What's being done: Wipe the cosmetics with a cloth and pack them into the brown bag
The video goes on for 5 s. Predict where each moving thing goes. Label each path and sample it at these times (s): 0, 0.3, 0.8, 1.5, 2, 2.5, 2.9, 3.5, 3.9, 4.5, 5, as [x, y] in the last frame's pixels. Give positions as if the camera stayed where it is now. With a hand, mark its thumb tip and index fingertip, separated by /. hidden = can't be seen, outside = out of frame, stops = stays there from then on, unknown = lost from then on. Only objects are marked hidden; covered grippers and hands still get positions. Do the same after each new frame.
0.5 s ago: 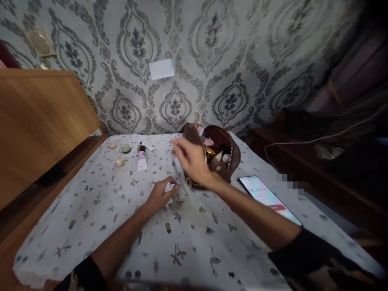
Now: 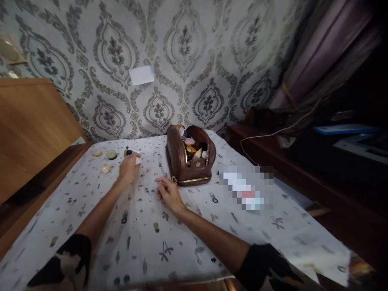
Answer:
white cloth: [138, 161] hidden hidden hidden [145, 193] [146, 182] [135, 187] [132, 185] [139, 189] [149, 194] [151, 198]
white cosmetic tube with dark cap: hidden hidden hidden [149, 153] [151, 179] [147, 181] [146, 186] [149, 184] [152, 183] [153, 171] [168, 177]
left hand: [138, 163]/[141, 159] [136, 158]/[141, 156] [138, 152]/[139, 148] [147, 156]/[146, 155] [152, 172]/[150, 172] [154, 178]/[146, 167] [139, 168]/[136, 176] [137, 168]/[133, 174] [141, 169]/[145, 172] [154, 175]/[153, 177] [156, 177]/[157, 192]
right hand: [158, 185]/[154, 182] [158, 186]/[152, 185] [159, 188]/[153, 185] [159, 184]/[156, 177] [153, 193]/[151, 186] [152, 195]/[148, 191] [155, 198]/[149, 187] [151, 191]/[152, 191] [154, 189]/[155, 189] [154, 185]/[156, 187] [154, 185]/[156, 185]

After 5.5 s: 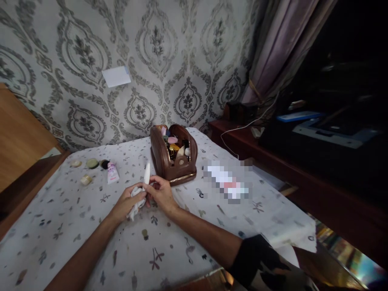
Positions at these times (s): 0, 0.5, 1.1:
white cosmetic tube with dark cap: [156, 151] [169, 124] [169, 133]

